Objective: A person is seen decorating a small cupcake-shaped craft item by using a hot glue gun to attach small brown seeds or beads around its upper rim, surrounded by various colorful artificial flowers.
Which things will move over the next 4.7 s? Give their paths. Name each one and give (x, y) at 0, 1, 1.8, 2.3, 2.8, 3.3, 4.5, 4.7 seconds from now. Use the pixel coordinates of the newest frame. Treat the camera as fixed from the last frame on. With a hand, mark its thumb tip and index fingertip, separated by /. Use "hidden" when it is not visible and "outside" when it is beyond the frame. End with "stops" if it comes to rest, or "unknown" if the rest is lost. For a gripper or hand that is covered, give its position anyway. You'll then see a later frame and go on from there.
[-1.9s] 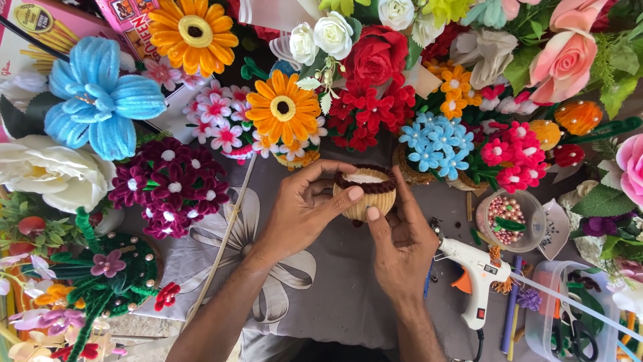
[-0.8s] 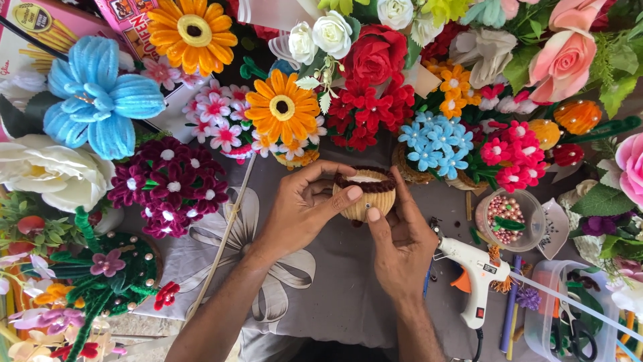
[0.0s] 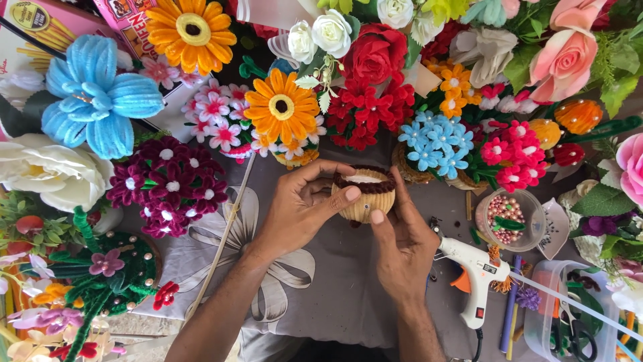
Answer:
right hand: (376, 214)/(399, 173) (372, 212)/(396, 173) (373, 212)/(397, 173) (377, 217)/(397, 176) (374, 218)/(398, 176) (372, 215)/(398, 174) (367, 218)/(376, 206) (367, 219)/(369, 213)

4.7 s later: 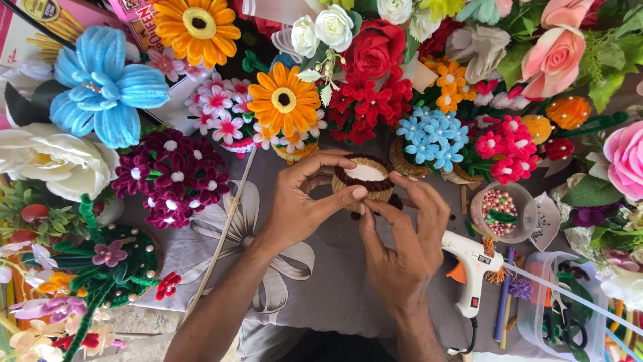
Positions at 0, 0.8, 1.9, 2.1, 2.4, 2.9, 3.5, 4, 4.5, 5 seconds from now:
small tan pot with dark brown rim: (364, 181) (368, 192) (374, 216) stops
tiny googly eye: hidden (389, 258) (389, 258) (389, 258) (389, 258) (389, 258) (396, 269) (403, 271) (404, 275) (378, 259)
left hand: (359, 193)/(355, 166) (353, 190)/(355, 167) (358, 225)/(373, 181) (367, 206)/(371, 178) (371, 211)/(375, 185) (373, 256)/(375, 241) (385, 266)/(389, 261) (403, 271)/(408, 276) (403, 274)/(408, 281) (374, 257)/(382, 267)
right hand: (369, 209)/(371, 202) (390, 334)/(387, 338) (390, 265)/(392, 250) (389, 263)/(388, 254) (387, 265)/(389, 260) (394, 270)/(396, 257) (398, 275)/(396, 268) (409, 277)/(407, 266) (410, 281)/(409, 270) (473, 284)/(498, 282)

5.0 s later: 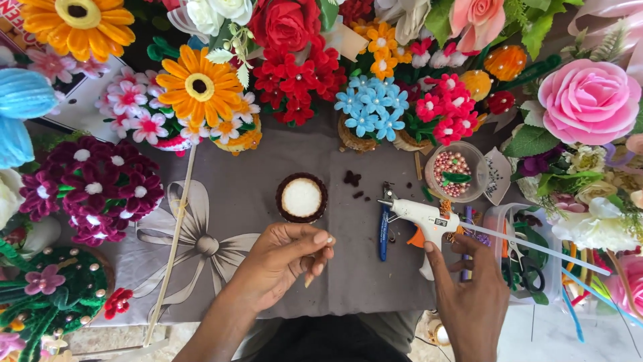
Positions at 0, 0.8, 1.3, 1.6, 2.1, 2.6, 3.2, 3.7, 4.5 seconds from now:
white hot glue gun: (430, 221) (431, 230) (447, 253) (427, 232) (409, 222) stops
tiny googly eye: (331, 239) (331, 233) (335, 204) (337, 176) (336, 170) stops
left hand: (325, 238)/(335, 247) (325, 228)/(334, 239) (328, 203)/(339, 210) (330, 176)/(342, 181) (329, 170)/(340, 171) stops
right hand: (429, 248)/(454, 242) (419, 250)/(430, 256) (424, 260)/(430, 229) (412, 244)/(411, 212) (395, 236)/(398, 215) (390, 237)/(395, 213) stops

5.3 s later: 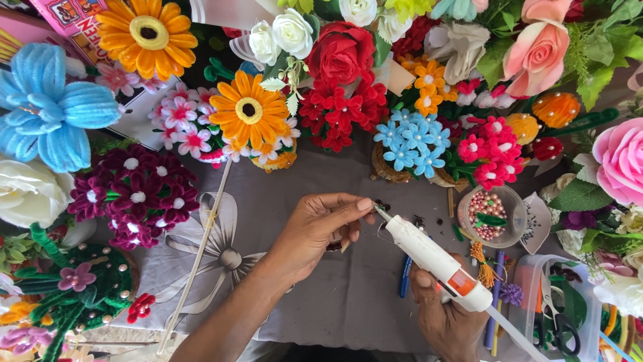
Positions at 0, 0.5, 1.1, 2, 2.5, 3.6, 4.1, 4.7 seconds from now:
white hot glue gun: (440, 263) (439, 264) (439, 263) (450, 269) (536, 303) (548, 245) (542, 227) (539, 220)
tiny googly eye: (373, 204) (371, 203) (372, 204) (375, 205) (376, 212) (358, 212) (363, 215) (366, 216)
left hand: (368, 205)/(377, 209) (367, 205)/(376, 207) (367, 205)/(376, 207) (368, 206)/(378, 206) (367, 213)/(376, 212) (350, 211)/(362, 215) (355, 213)/(366, 218) (358, 215)/(368, 218)
right hand: (418, 274)/(427, 253) (416, 276)/(425, 257) (417, 277)/(429, 254) (430, 281)/(436, 263) (534, 318)/(539, 265) (529, 258)/(510, 268) (527, 232)/(493, 264) (526, 223)/(491, 269)

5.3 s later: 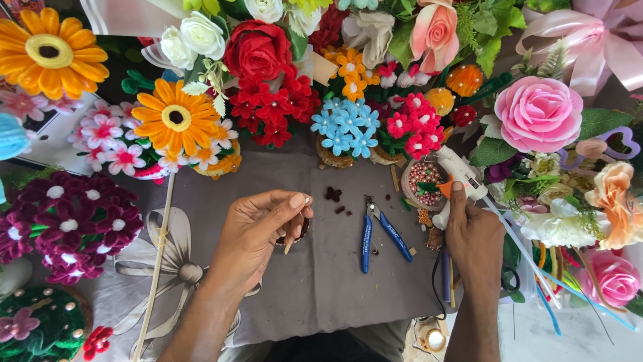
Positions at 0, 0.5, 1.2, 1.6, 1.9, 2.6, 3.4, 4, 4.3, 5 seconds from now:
small tan pot with dark brown rim: (291, 227) (291, 227) (291, 227) (272, 223) (288, 214) (308, 188) (310, 184) (312, 184) (311, 184) (309, 192)
tiny googly eye: (307, 199) (304, 198) (252, 219) (253, 225) (255, 225) hidden hidden hidden hidden (305, 204)
left hand: (302, 200)/(312, 203) (296, 198)/(307, 204) (244, 219)/(258, 222) (245, 227)/(258, 224) (248, 225)/(260, 222) (304, 219)/(299, 209) (302, 207)/(303, 202) (307, 205)/(304, 201) (315, 208)/(305, 201) (282, 191)/(270, 169)
right hand: (458, 185)/(454, 241) (457, 194)/(457, 240) (286, 261)/(286, 198) (281, 249)/(274, 203) (286, 243)/(301, 182) (307, 215)/(323, 159) (311, 208)/(325, 155) (312, 207)/(326, 157) (313, 207)/(326, 157) (311, 216)/(323, 162)

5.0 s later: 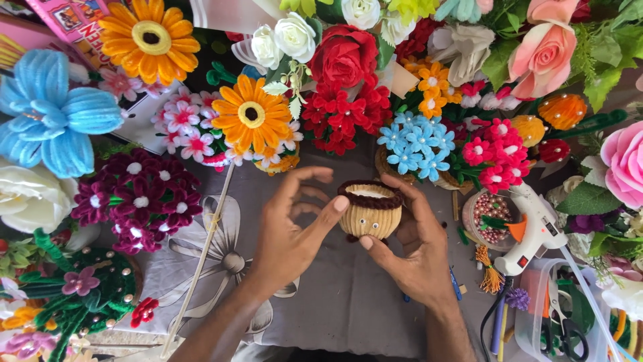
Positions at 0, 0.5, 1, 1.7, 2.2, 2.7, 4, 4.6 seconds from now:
left hand: (342, 203)/(332, 177) (349, 209)/(356, 178) (360, 209)/(356, 175) stops
right hand: (366, 234)/(387, 179) (370, 235)/(387, 177) (376, 224)/(388, 180) (379, 223)/(386, 181) (381, 221)/(385, 182) stops

